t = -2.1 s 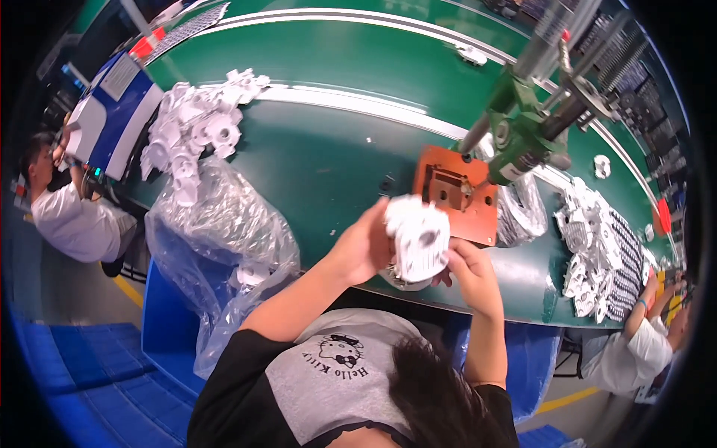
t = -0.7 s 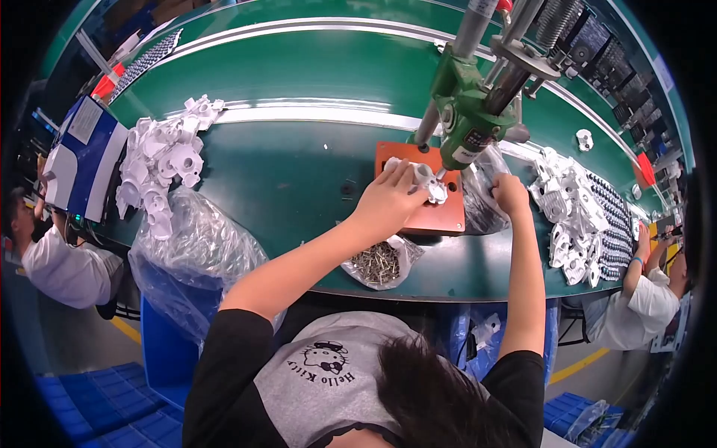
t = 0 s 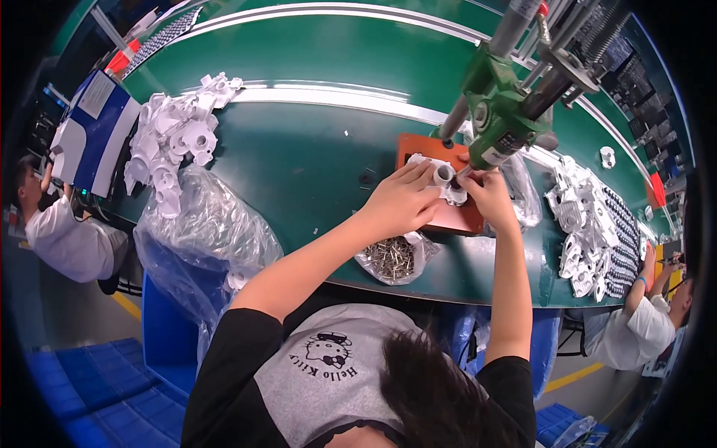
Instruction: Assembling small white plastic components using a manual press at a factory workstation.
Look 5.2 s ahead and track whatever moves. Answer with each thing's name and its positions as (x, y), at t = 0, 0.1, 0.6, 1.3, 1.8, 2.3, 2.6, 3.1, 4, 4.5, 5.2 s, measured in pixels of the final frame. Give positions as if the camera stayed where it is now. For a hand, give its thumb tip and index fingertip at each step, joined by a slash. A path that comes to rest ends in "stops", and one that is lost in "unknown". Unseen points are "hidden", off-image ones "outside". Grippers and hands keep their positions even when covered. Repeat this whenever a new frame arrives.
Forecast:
white plastic housing assembly: (441, 179) (441, 178) (440, 179) (440, 178) (441, 178) (437, 177) (434, 176) (441, 177) (452, 182) (456, 184) (370, 103)
red-tipped press lever: (544, 28) (544, 28) (544, 28) (544, 28) (544, 28) (544, 28) (532, 34) (561, 229) (563, 17) (553, 21) (553, 21)
small metal pin: hidden hidden hidden (439, 243) (465, 176) (461, 176) hidden hidden hidden hidden hidden
left hand: (435, 205)/(432, 192) (434, 203)/(435, 190) (425, 194)/(438, 186) (424, 193)/(437, 185) (425, 194)/(437, 186) (424, 193)/(434, 185) (428, 195)/(440, 187) (425, 195)/(439, 187) (441, 185)/(445, 159) (445, 185)/(455, 161) (352, 93)/(355, 85)
right hand: (460, 179)/(459, 174) (457, 180)/(457, 173) (429, 250)/(433, 241) (443, 246)/(442, 240) (469, 176)/(469, 177) (462, 178)/(464, 169) (560, 43)/(540, 35) (576, 312)/(578, 301) (585, 65)/(592, 47) (484, 201)/(483, 193) (501, 181)/(502, 170)

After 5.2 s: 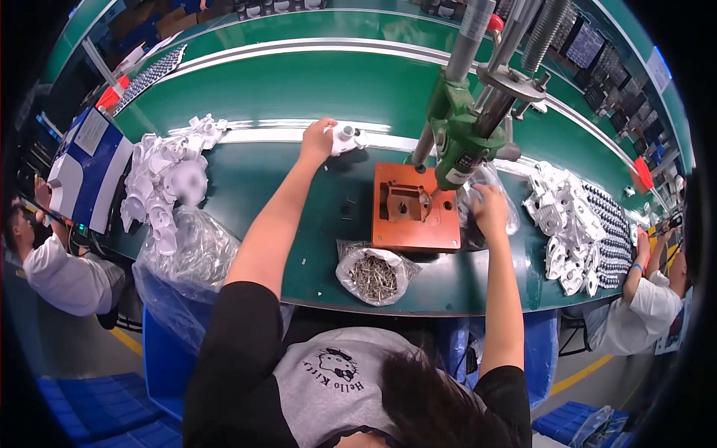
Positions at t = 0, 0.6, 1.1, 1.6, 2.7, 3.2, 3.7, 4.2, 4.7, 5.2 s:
white plastic housing assembly: (345, 138) (356, 109) (356, 109) (356, 109) (356, 109) (356, 109) (356, 109) hidden hidden hidden
white plastic housing: hidden hidden (159, 209) (211, 221) (404, 253) (420, 206) stops
white plastic cover plate: hidden hidden (551, 210) (552, 209) (419, 278) (435, 219) stops
small black insert: hidden hidden hidden hidden hidden hidden (486, 205) (437, 201) (431, 203) (430, 204)
left hand: (329, 128)/(332, 121) (352, 139)/(355, 129) (175, 203)/(159, 196) (191, 195)/(204, 196) (377, 291)/(400, 280) (407, 221)/(414, 212) (407, 221)/(409, 210) (414, 240)/(415, 213) (400, 219)/(409, 199) (400, 219)/(408, 197)
right hand: (477, 197)/(477, 186) (479, 193)/(481, 187) (550, 219)/(562, 197) (533, 219)/(560, 200) (430, 239)/(396, 241) (494, 199)/(492, 195) (489, 203)/(490, 194) (437, 204)/(438, 202) (438, 228)/(439, 213) (375, 289)/(373, 281)

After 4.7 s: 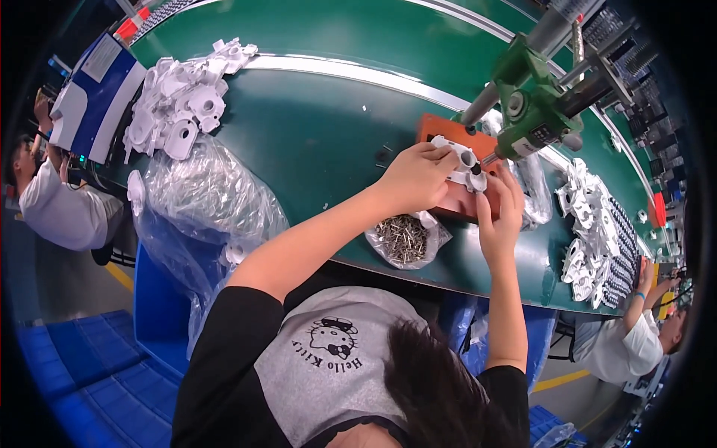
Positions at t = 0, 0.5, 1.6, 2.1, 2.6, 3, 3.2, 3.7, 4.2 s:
white plastic housing: (463, 164) (456, 164) (461, 160) (461, 158) (461, 153) (463, 144) (463, 140) (465, 137) (487, 144)
red-tipped press lever: (578, 43) (578, 43) (578, 43) (578, 43) (578, 43) (578, 43) (578, 43) (580, 44) (588, 230)
small metal pin: hidden (394, 240) (483, 165) (482, 165) (482, 165) hidden hidden hidden hidden
left hand: (439, 179)/(454, 159) (440, 178)/(453, 157) (439, 179)/(453, 157) (440, 178)/(452, 157) (439, 177)/(452, 155) (441, 180)/(453, 157) (445, 180)/(455, 158) (449, 184)/(448, 176) (443, 183)/(450, 175)
right hand: (479, 197)/(483, 181) (399, 250)/(399, 241) (492, 168)/(491, 163) (482, 164)/(486, 164) (483, 166)/(485, 165) (475, 195)/(477, 167) (472, 198)/(477, 169) (603, 33)/(585, 17) (613, 320)/(614, 307)

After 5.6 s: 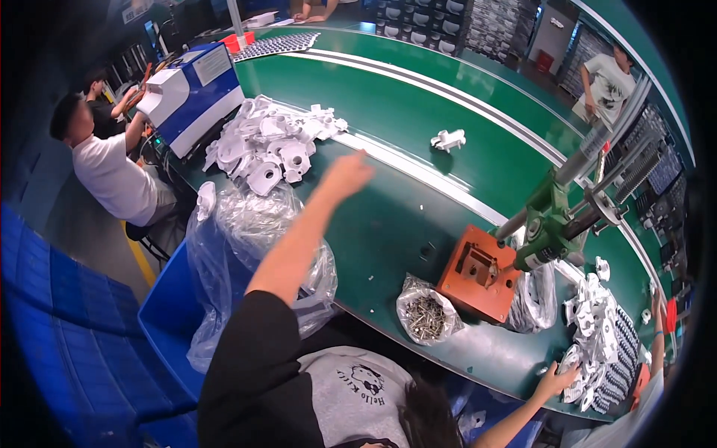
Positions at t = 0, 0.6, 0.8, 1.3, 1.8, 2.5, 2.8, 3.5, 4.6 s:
white plastic housing: (264, 177) (286, 182) (350, 217) (499, 310) (490, 302) (501, 294) (498, 269) (488, 267) (484, 267)
white plastic cover plate: (569, 361) (567, 352) (568, 357) (509, 321) (484, 314) (502, 302) (498, 280) (490, 285) (492, 283)
left hand: (361, 168)/(359, 153) (278, 176)/(266, 169) (328, 200)/(329, 200) (474, 326)/(477, 305) (467, 316)/(471, 308) (470, 311)/(484, 297) (473, 276)/(485, 270) (471, 296)/(481, 276) (468, 280)/(483, 274)
right hand: (557, 362)/(577, 358) (557, 359)/(574, 355) (560, 357)/(578, 359) (500, 331)/(533, 311) (481, 322)/(504, 298) (521, 306)/(530, 293) (526, 292)/(529, 293) (497, 273)/(499, 274) (421, 343)/(422, 334)

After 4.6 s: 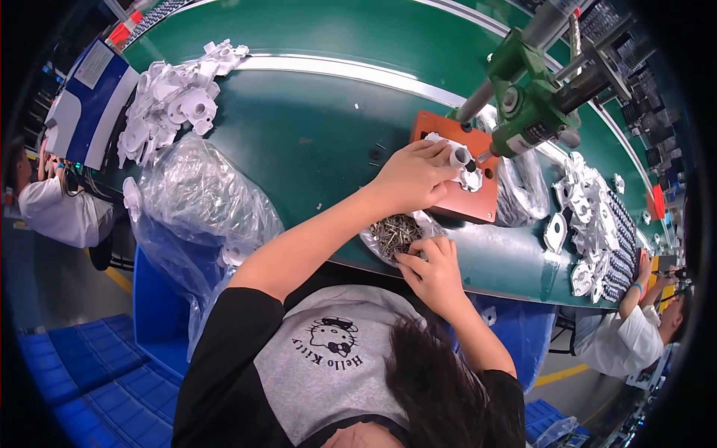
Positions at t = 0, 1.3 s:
small metal pin: (397, 255) (477, 163)
right hand: (404, 266)/(402, 256) (480, 164)/(477, 163)

